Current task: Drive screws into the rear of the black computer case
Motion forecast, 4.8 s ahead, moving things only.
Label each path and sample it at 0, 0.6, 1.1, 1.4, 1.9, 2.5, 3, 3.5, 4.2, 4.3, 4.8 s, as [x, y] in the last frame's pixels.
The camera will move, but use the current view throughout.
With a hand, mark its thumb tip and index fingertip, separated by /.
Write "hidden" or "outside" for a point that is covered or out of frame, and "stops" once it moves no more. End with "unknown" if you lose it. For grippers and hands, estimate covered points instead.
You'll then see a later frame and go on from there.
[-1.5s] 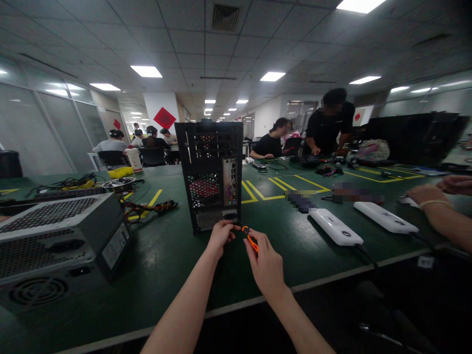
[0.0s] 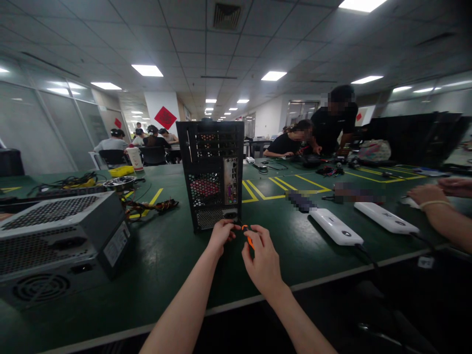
right hand: [249, 243]/[245, 234] [245, 243]/[243, 237] [247, 244]/[243, 234] [251, 241]/[250, 234] [251, 240]/[252, 233] [252, 240]/[252, 234] [252, 240]/[252, 233] [251, 241]/[253, 233] [250, 240]/[255, 238] [251, 240]/[254, 238] [249, 245]/[247, 238]

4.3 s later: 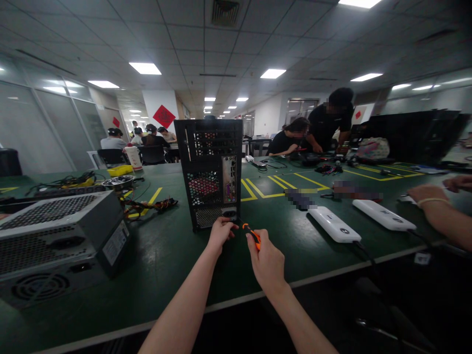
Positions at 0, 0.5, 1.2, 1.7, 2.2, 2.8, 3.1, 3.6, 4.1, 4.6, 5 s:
right hand: [250, 238]/[253, 236] [248, 243]/[246, 236] [248, 242]/[247, 231] [249, 240]/[248, 233] [250, 237]/[252, 231] [249, 242]/[244, 237] [248, 243]/[243, 236] [246, 239]/[250, 232] [249, 243]/[248, 243] [249, 245]/[243, 241] [250, 238]/[251, 236]

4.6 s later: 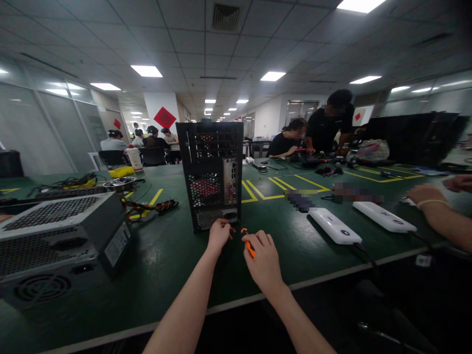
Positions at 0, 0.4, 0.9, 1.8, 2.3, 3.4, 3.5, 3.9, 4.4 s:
left hand: [229, 226]/[229, 222] [229, 224]/[230, 221] [230, 225]/[230, 221] [230, 225]/[231, 221] [230, 225]/[231, 222] [232, 224]/[234, 224] [237, 222]/[240, 226] [244, 222]/[245, 231] [244, 222]/[243, 230]
right hand: [250, 247]/[244, 242] [251, 240]/[252, 238] [250, 247]/[245, 246] [249, 242]/[246, 238] [251, 240]/[247, 233] [251, 241]/[252, 239] [251, 243]/[250, 243] [246, 243]/[246, 237] [246, 244]/[244, 240]

